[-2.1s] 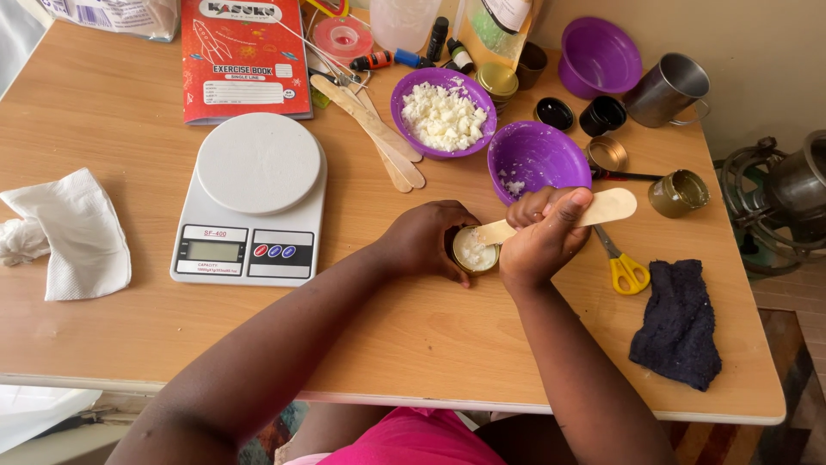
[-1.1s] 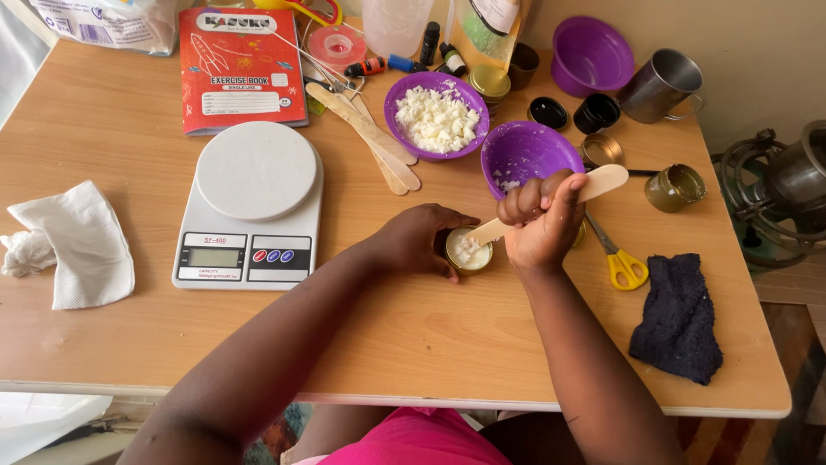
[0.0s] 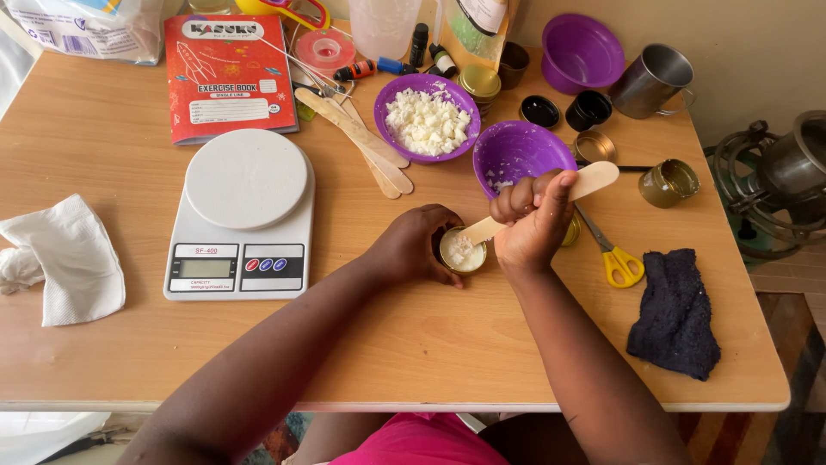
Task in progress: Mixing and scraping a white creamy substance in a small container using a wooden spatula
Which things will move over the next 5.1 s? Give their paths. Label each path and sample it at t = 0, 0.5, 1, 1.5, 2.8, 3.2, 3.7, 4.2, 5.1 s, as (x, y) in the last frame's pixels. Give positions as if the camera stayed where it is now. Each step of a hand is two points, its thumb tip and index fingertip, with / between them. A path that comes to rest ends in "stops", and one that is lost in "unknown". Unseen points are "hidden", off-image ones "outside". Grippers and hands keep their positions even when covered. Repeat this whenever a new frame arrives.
small round gold tin of white cream: (462, 251) (461, 251) (462, 251) (461, 248) (462, 250) (464, 240) (501, 152) (524, 140) (527, 140)
wooden spatula: (538, 204) (529, 212) (554, 213) (547, 211) (550, 210) (546, 217) (595, 189) (599, 187) (588, 197)
left hand: (461, 291)/(462, 227) (459, 296)/(466, 231) (462, 297)/(459, 227) (458, 293)/(462, 228) (455, 285)/(467, 220) (469, 275)/(470, 213) (490, 169)/(507, 121) (492, 151)/(537, 108) (495, 153)/(536, 108)
right hand: (573, 174)/(542, 200) (555, 193)/(523, 216) (598, 180)/(559, 204) (595, 177)/(556, 204) (601, 178)/(560, 204) (532, 196)/(522, 230) (602, 160)/(562, 175) (600, 158)/(582, 162) (577, 180)/(567, 179)

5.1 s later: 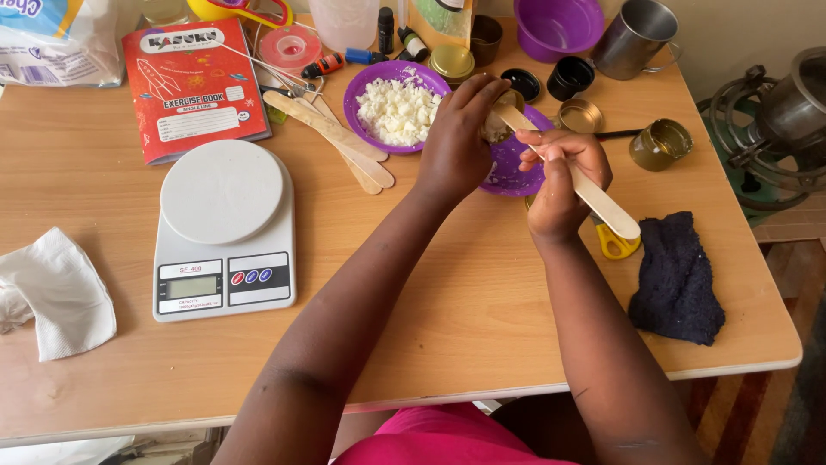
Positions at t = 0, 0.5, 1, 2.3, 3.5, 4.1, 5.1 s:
small round gold tin of white cream: (501, 116) (505, 113) (502, 108) (503, 109) (494, 106) stops
wooden spatula: (565, 169) (564, 178) (556, 183) (536, 183) (556, 179) (559, 167) (550, 180)
left hand: (470, 133)/(505, 81) (479, 132)/(520, 90) (472, 125)/(510, 81) (484, 122)/(513, 82) (469, 120)/(499, 72) (463, 114)/(495, 67) (464, 120)/(489, 74)
right hand: (551, 153)/(542, 153) (543, 158)/(541, 163) (541, 162)/(539, 167) (520, 160)/(518, 163) (542, 150)/(534, 171) (544, 136)/(533, 155) (528, 162)/(521, 171)

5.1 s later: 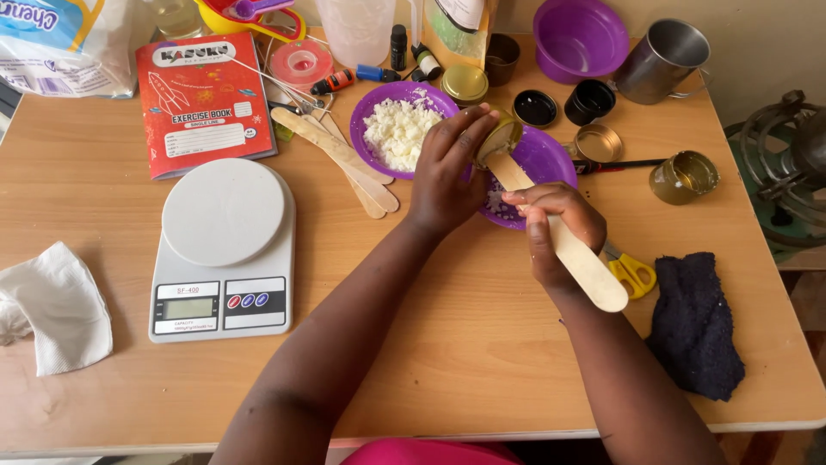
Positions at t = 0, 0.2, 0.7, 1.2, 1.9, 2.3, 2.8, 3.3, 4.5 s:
small round gold tin of white cream: (498, 139) (504, 140) (508, 139) (509, 141) (520, 147) (521, 143) (522, 145) (521, 144) (459, 220)
wooden spatula: (555, 230) (565, 226) (589, 222) (595, 224) (583, 218) (590, 217) (601, 217) (617, 202) (637, 200)
left hand: (469, 152)/(495, 110) (473, 151)/(506, 117) (476, 144)/(512, 121) (489, 142)/(517, 123) (505, 151)/(533, 132) (503, 148)/(533, 132) (503, 150)/(533, 133) (503, 150)/(530, 132) (473, 251)/(441, 193)
right hand: (532, 210)/(525, 216) (549, 201)/(536, 211) (583, 203)/(572, 196) (585, 196)/(578, 191) (564, 190)/(557, 186) (577, 191)/(564, 186) (587, 201)/(573, 189) (632, 175)/(587, 184) (658, 168)/(606, 180)

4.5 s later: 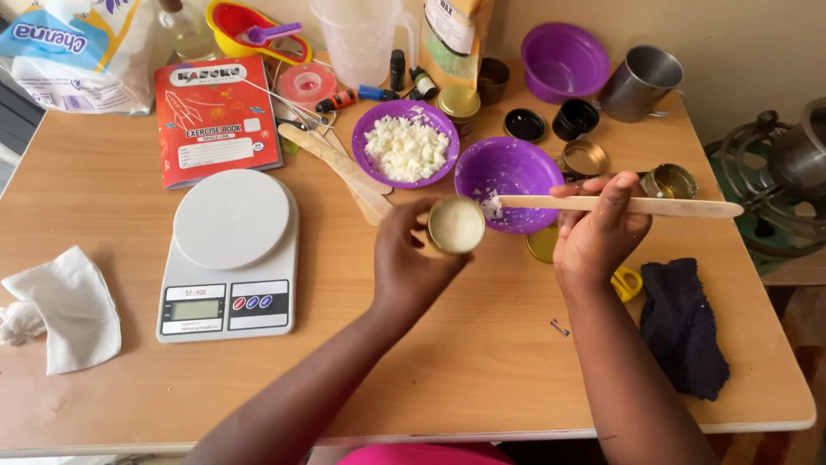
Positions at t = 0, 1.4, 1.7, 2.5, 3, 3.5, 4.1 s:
small round gold tin of white cream: (456, 225) (470, 275) stops
wooden spatula: (617, 204) (548, 225) stops
left hand: (469, 254)/(439, 200) (470, 310)/(465, 254) (472, 310)/(471, 254) (477, 314)/(472, 252) (479, 316)/(473, 251) stops
right hand: (634, 175)/(589, 187) (596, 174)/(564, 206) (596, 175)/(559, 212) (596, 171)/(567, 208) (592, 168)/(564, 211) (586, 171)/(560, 210) (593, 170)/(567, 210)

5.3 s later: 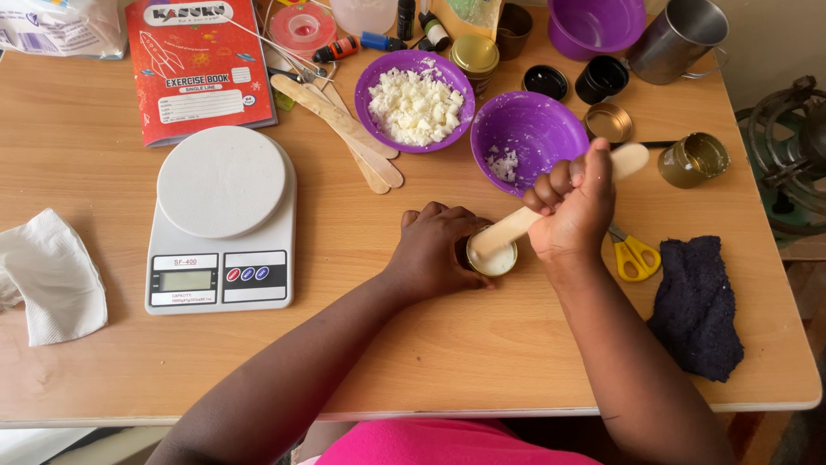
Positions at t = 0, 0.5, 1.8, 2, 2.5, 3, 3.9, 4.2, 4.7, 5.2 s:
right hand: (604, 136)/(578, 181) (615, 133)/(589, 180) (597, 141)/(572, 185) (611, 140)/(584, 183) (617, 137)/(589, 180) (615, 137)/(588, 180) (632, 138)/(596, 176) (622, 142)/(584, 179) (622, 141)/(583, 181) (617, 142)/(578, 182)

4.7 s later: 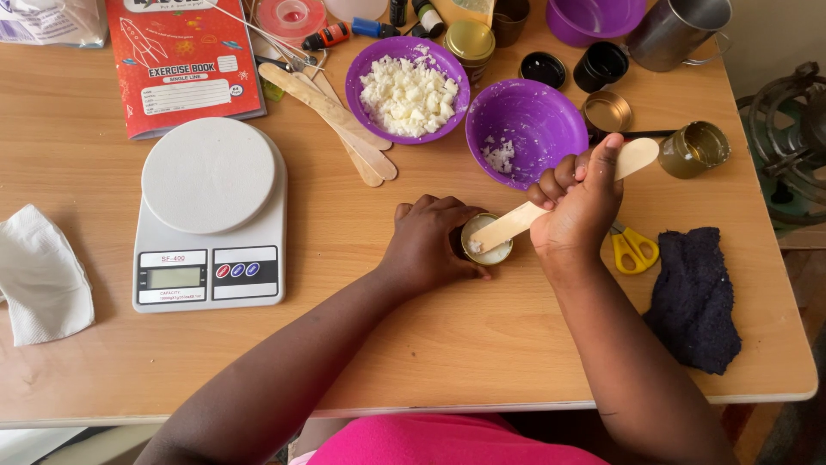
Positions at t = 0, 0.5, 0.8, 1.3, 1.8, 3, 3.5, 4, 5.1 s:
right hand: (621, 131)/(580, 174) (616, 133)/(576, 175) (613, 133)/(573, 175) (642, 136)/(596, 175) (631, 140)/(590, 179) (632, 139)/(591, 179) (632, 138)/(591, 179) (625, 131)/(589, 174) (613, 127)/(585, 174)

